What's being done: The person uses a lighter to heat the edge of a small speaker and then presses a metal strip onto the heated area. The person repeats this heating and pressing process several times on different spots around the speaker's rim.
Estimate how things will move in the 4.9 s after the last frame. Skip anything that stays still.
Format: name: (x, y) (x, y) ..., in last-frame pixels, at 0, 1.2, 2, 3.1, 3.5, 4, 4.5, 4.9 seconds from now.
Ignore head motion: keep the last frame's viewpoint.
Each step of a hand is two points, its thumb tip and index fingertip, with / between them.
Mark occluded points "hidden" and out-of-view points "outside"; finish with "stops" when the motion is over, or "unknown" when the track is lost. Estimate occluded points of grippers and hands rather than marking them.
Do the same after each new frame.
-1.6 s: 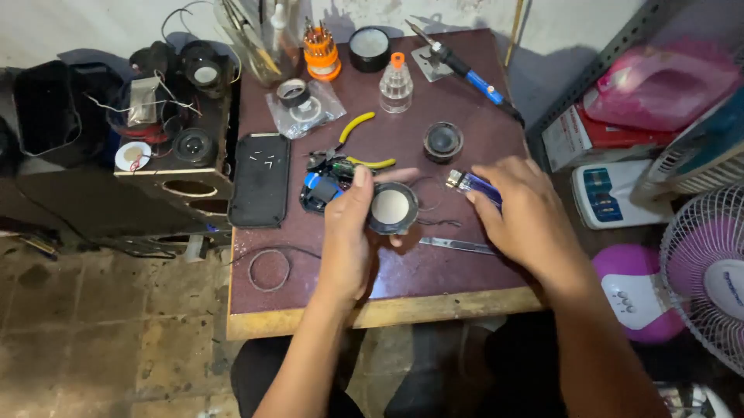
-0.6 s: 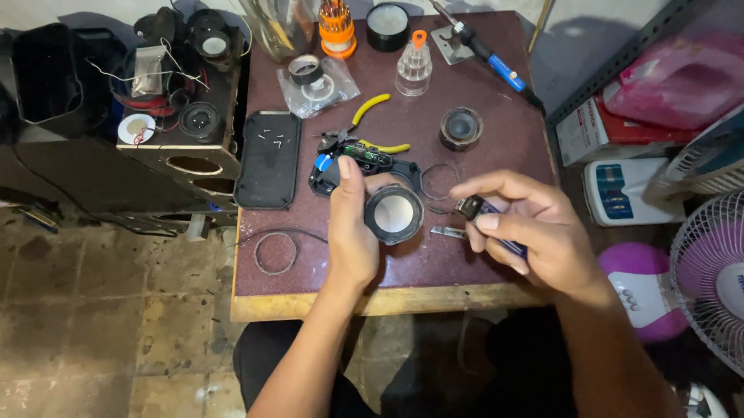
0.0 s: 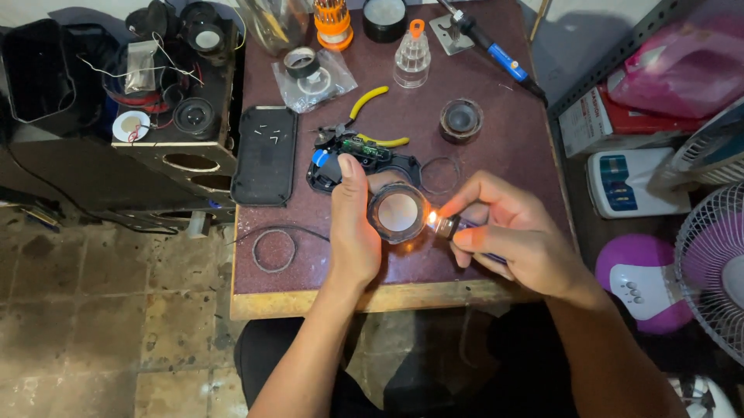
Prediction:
purple lighter: (465, 233) (472, 230) (503, 216) (509, 211) (505, 213) stops
small round speaker with silver center: (398, 212) (401, 214) (426, 201) (444, 201) (443, 202) (446, 199) stops
left hand: (347, 156)/(393, 215) (351, 158)/(420, 216) (382, 178)/(433, 187) (415, 182)/(453, 180) (409, 180)/(452, 182) (414, 183)/(449, 172) stops
right hand: (458, 235)/(446, 219) (460, 232)/(452, 216) (453, 207)/(459, 197) (469, 195)/(478, 197) (463, 198)/(474, 203) (470, 183)/(480, 176) (478, 182)/(483, 182) (479, 185)/(484, 186)

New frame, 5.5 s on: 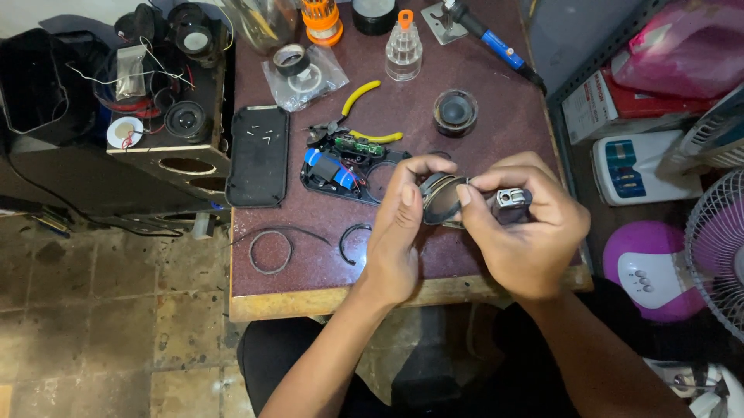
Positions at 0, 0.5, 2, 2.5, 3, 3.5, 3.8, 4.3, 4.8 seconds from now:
purple lighter: (513, 204) (510, 209) (489, 216) (457, 241) (420, 257) (467, 239) (470, 250) (458, 260) (451, 244)
small round speaker with silver center: (443, 199) (441, 201) (430, 217) (408, 236) (384, 257) (385, 254) (386, 253) (384, 247) (385, 245)
left hand: (409, 185)/(450, 171) (409, 181)/(453, 173) (416, 168)/(438, 163) (367, 181)/(378, 174) (396, 270)/(386, 255) (396, 280)/(391, 268) (399, 270)/(394, 264) (393, 259)/(391, 263) (392, 255)/(388, 257)
right hand: (468, 182)/(477, 187) (466, 186)/(478, 191) (434, 253)/(436, 184) (415, 262)/(404, 203) (404, 272)/(388, 232) (443, 243)/(425, 206) (442, 255)/(432, 217) (443, 259)/(420, 235) (440, 249)/(420, 224)

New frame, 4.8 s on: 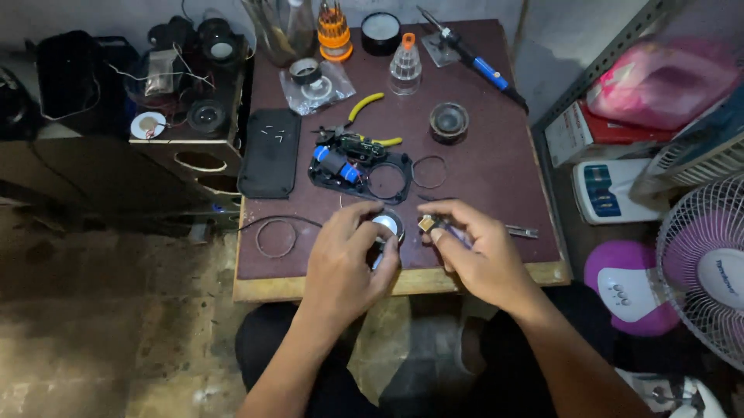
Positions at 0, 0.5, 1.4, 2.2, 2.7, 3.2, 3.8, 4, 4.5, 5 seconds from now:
purple lighter: (445, 229) (443, 210) (449, 218) (467, 199) (483, 188) (471, 201) (464, 208) (460, 214) (459, 219) (456, 222)
small round speaker with silver center: (386, 226) (398, 213) (397, 209) (399, 209) (406, 206) stops
left hand: (392, 236)/(388, 238) (406, 224)/(398, 221) (399, 219)/(397, 216) (406, 219)/(403, 212) (411, 215)/(407, 216) (414, 218)/(413, 212) (417, 214)/(408, 217) stops
right hand: (435, 234)/(418, 210) (436, 210)/(421, 189) (438, 222)/(428, 211) (460, 198)/(453, 175) (475, 187)/(464, 167) (466, 198)/(447, 180) (455, 209)/(436, 186) (448, 212)/(429, 194) (449, 224)/(441, 210) (446, 229)/(437, 216)

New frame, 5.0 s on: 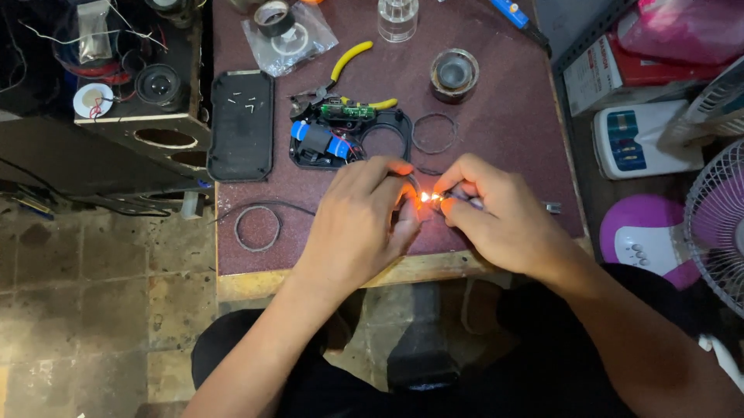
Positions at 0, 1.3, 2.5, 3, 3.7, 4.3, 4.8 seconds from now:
purple lighter: (463, 202) (467, 193) (470, 185) (467, 183) (460, 199) stops
left hand: (410, 200)/(404, 203) (415, 199)/(408, 200) (415, 202)/(406, 202) (420, 209)/(417, 203) stops
right hand: (451, 211)/(440, 195) (459, 193)/(430, 173) (475, 185)/(455, 166) (475, 186)/(456, 168) (460, 200)/(434, 182) (462, 202)/(435, 193) (461, 201)/(436, 191)

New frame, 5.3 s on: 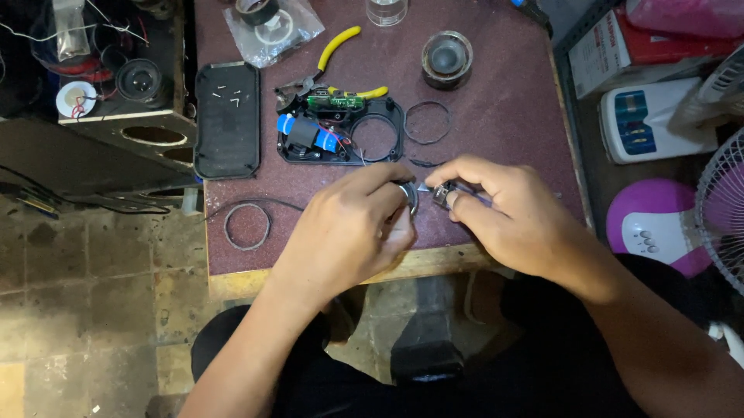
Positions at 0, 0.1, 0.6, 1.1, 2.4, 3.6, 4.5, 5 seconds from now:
purple lighter: (453, 195) (453, 195) (447, 203) (447, 202) (471, 179) (473, 184) (474, 188) (472, 190)
left hand: (408, 214)/(393, 218) (409, 212)/(400, 213) (406, 211)/(402, 207) (396, 216)/(387, 213) (409, 212)/(406, 202) (415, 211)/(404, 212) (417, 210)/(408, 209) (414, 211)/(401, 215)
right hand: (454, 198)/(428, 186) (452, 200)/(425, 186) (452, 205)/(431, 190) (456, 204)/(438, 192) (478, 173)/(463, 164) (477, 190)/(460, 175) (470, 191)/(459, 179) (470, 192)/(457, 181)

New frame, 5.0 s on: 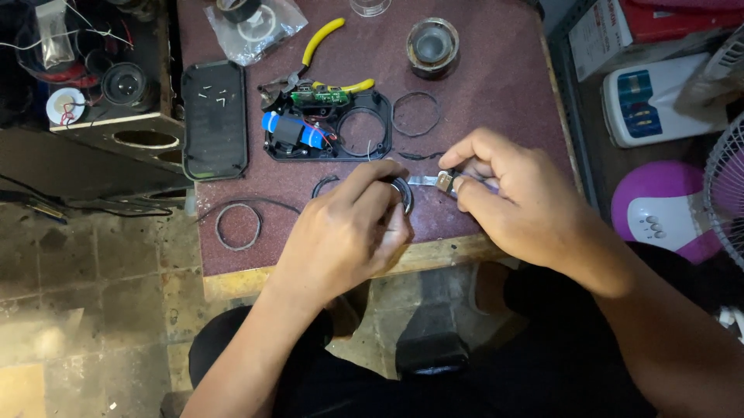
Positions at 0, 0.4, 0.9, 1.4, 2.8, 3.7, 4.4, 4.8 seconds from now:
purple lighter: (459, 182) (446, 194) (454, 180) (454, 164) (439, 171) (432, 177) (436, 206) (441, 202)
small round speaker with silver center: (398, 195) (396, 195) (386, 205) (376, 207) stops
left hand: (398, 207)/(385, 211) (396, 208)/(381, 212) (376, 207)/(383, 196) (384, 231)/(373, 211) (385, 235)/(370, 219) (389, 225)/(373, 223) (386, 221)/(371, 228) (380, 234)/(365, 229)
right hand: (457, 185)/(444, 174) (447, 195)/(418, 195) (453, 181)/(426, 174) (455, 157)/(440, 114) (444, 175)/(421, 140) (441, 185)/(417, 150) (411, 224)/(395, 187) (415, 221)/(406, 188)

